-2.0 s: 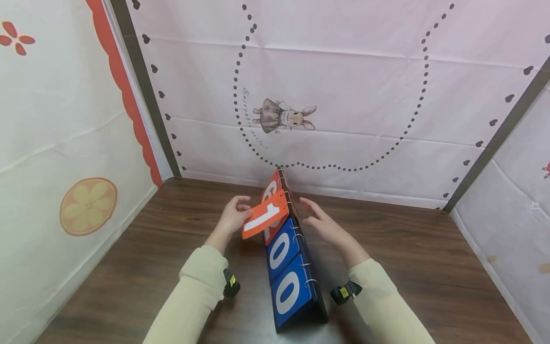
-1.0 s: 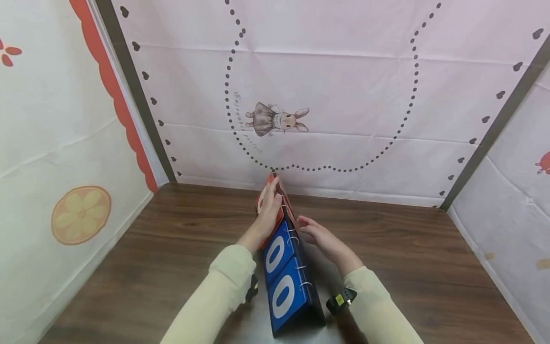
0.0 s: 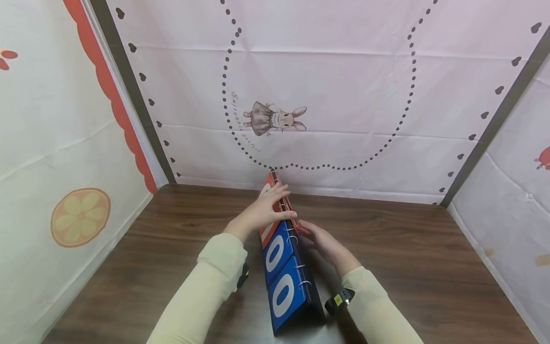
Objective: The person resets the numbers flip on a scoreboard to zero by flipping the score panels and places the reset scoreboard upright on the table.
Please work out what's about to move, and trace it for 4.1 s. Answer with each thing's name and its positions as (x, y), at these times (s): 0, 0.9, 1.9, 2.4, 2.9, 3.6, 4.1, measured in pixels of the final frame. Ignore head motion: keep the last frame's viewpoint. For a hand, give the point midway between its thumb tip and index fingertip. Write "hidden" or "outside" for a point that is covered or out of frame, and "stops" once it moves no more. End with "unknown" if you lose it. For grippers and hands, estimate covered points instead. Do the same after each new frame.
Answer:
left hand: (282, 200) (281, 189) (262, 192) (230, 164) (220, 186) (239, 218) (249, 222)
right hand: (289, 220) (320, 199) (271, 203) (267, 207) (273, 204) (272, 223) (275, 223)

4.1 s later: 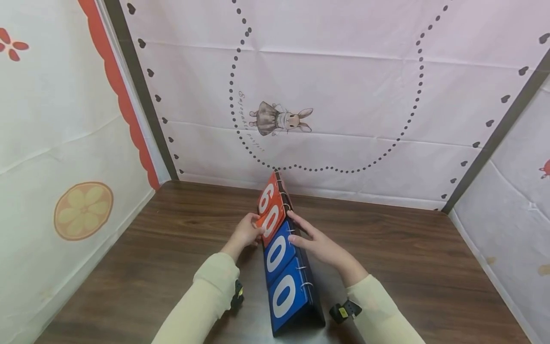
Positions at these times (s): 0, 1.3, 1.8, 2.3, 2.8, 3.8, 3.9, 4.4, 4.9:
left hand: (251, 221) (270, 185) (269, 183) (272, 178) (267, 162) (227, 174) (228, 180) (240, 206) (249, 210)
right hand: (279, 223) (279, 204) (285, 194) (305, 176) (307, 165) (265, 215) (266, 214) (275, 223) (278, 246)

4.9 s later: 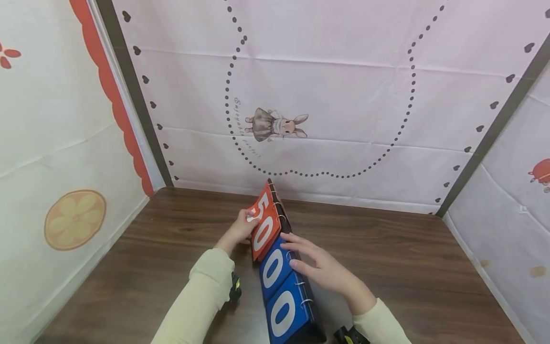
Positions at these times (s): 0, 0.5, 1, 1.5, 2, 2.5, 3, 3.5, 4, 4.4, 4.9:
left hand: (245, 216) (247, 216) (263, 176) (286, 190) (274, 204) (275, 198) (275, 195) (282, 174) (267, 155) (252, 156) (229, 176)

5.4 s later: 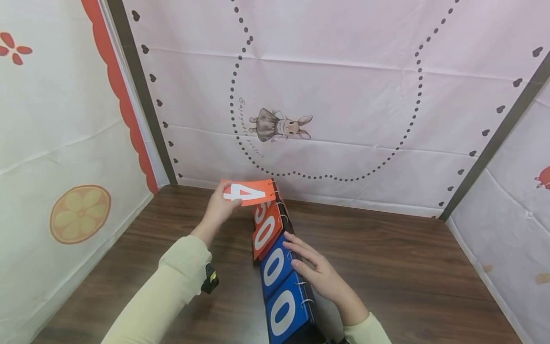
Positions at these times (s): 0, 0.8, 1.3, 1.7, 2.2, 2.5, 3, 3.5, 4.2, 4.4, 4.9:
left hand: (225, 190) (237, 209) (246, 213) (249, 213) (251, 192) (276, 176) (282, 200) (279, 200) (280, 199) (280, 198) (280, 192)
right hand: (277, 251) (277, 251) (278, 251) (277, 251) (278, 251) (279, 251) (282, 269) (282, 273) stops

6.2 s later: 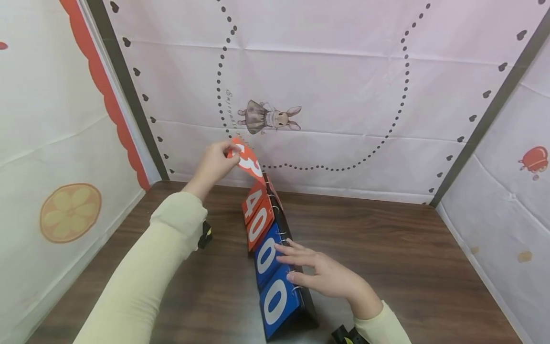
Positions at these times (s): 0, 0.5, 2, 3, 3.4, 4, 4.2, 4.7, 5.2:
left hand: (228, 154) (215, 179) (238, 209) (274, 177) (272, 194) (270, 182) (271, 171) (260, 151) (245, 157)

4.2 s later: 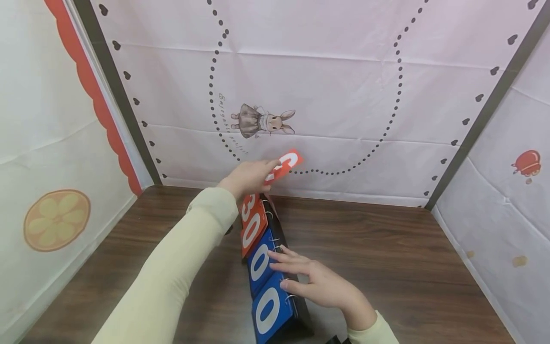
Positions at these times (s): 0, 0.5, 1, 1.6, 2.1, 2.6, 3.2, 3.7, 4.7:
left hand: (265, 175) (253, 155) (238, 162) (211, 188) (212, 201) (225, 212) (231, 218) (229, 214) (266, 206)

